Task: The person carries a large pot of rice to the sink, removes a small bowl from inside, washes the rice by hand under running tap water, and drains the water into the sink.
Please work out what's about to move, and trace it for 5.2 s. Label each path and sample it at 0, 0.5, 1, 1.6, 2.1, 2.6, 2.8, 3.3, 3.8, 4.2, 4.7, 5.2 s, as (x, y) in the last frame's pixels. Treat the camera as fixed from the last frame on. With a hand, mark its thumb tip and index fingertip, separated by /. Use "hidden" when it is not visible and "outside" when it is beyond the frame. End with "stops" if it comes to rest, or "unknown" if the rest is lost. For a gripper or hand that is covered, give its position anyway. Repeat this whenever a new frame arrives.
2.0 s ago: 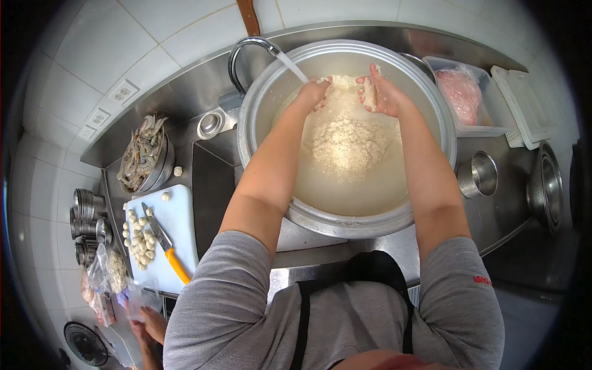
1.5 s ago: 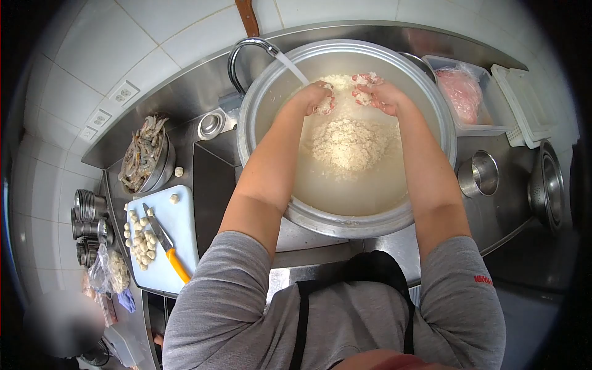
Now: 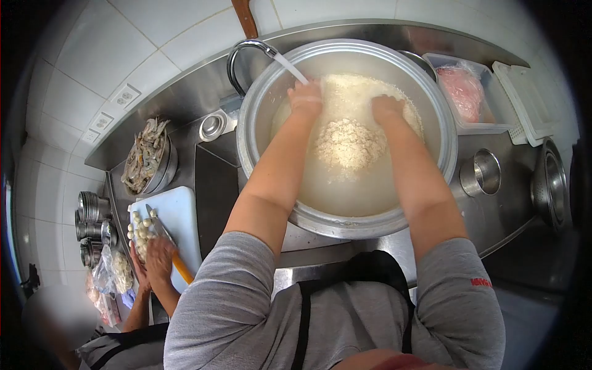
left hand: (317, 99)/(317, 86) (341, 97)/(332, 82) (284, 130)/(281, 109) (278, 97)/(277, 87) (271, 93)/(267, 79) (273, 83)/(257, 78) stops
right hand: (380, 111)/(376, 105) (352, 103)/(362, 86) (353, 103)/(362, 90) (354, 98)/(367, 80) (363, 95)/(373, 97) (387, 88)/(385, 84) (413, 142)/(419, 143) (352, 156)/(319, 139) (320, 156)/(320, 147) (334, 192)/(323, 180) (312, 130)/(318, 124) (354, 127)/(361, 103)

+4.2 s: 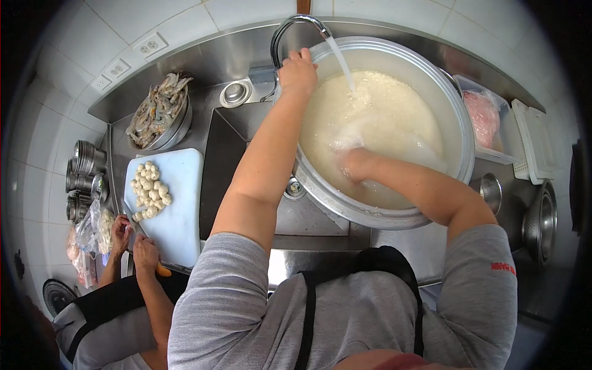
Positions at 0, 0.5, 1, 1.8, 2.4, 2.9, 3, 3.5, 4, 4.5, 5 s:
right hand: (354, 183)/(343, 169) (342, 119)/(347, 115) (384, 125)/(391, 105) (355, 130)/(358, 115) (396, 160)/(393, 126) (342, 166)/(341, 144) (332, 147)/(336, 127) (392, 124)/(406, 110) (394, 95)/(397, 93) (415, 170)/(421, 161) (368, 172)/(371, 163)

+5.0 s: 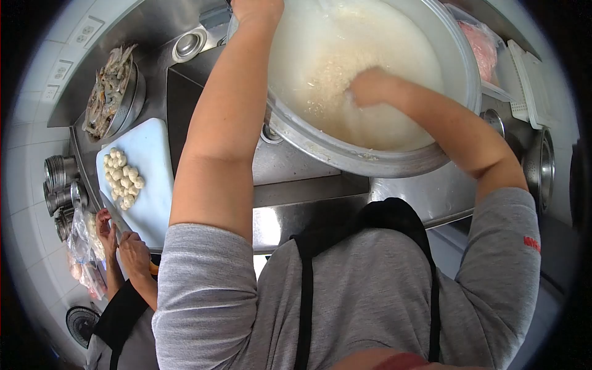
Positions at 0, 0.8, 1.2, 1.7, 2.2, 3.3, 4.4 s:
right hand: (358, 105)/(360, 94) (315, 71)/(297, 68) (398, 174)/(382, 169) (400, 150)/(396, 151) (335, 91)/(336, 87) (353, 106)/(348, 87) (358, 135)/(363, 123)

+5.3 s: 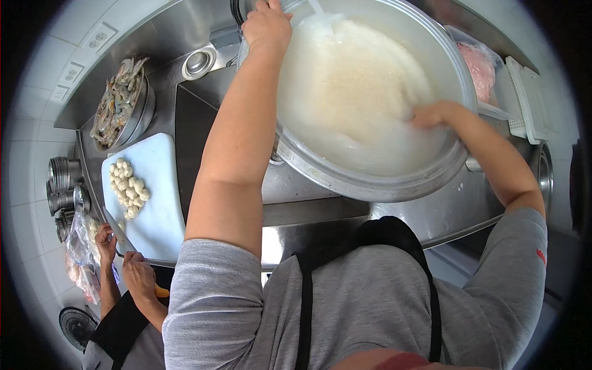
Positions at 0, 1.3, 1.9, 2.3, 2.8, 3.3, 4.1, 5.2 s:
left hand: (288, 15)/(271, 4) (290, 14)/(269, 6) (280, 29)/(260, 14) (280, 31)/(249, 18) (279, 29)/(254, 19) stops
right hand: (407, 132)/(407, 127) (377, 98)/(379, 88) (403, 70)/(401, 71) (400, 56)/(395, 51) (385, 91)/(384, 79) (334, 118)/(332, 103) (402, 115)/(396, 107) (411, 122)/(415, 123)

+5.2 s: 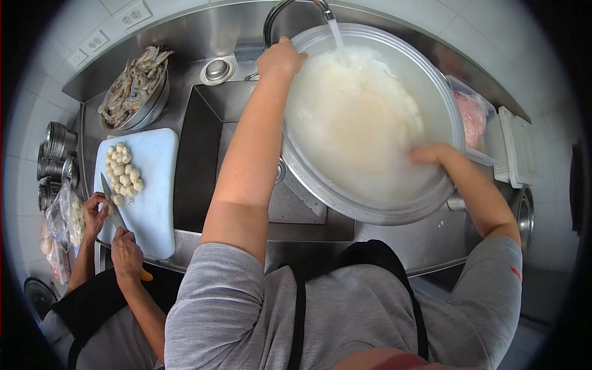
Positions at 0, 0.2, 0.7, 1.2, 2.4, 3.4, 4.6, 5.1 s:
right hand: (402, 159)/(405, 161) (357, 190)/(363, 188) (330, 93)/(335, 88) (397, 183)/(399, 181) (389, 108)/(399, 103) (347, 152)/(335, 142) (345, 165)/(350, 157) (323, 104)/(325, 96)

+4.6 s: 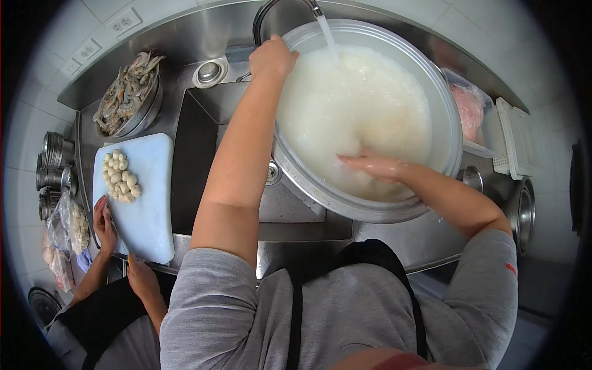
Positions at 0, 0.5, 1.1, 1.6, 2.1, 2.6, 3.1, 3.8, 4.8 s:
right hand: (339, 163)/(345, 155) (316, 102)/(318, 94) (397, 170)/(402, 169) (310, 122)/(313, 116) (392, 120)/(392, 121) (323, 165)/(327, 160) (367, 82)/(372, 76) (331, 136)/(321, 119) (396, 168)/(400, 172)

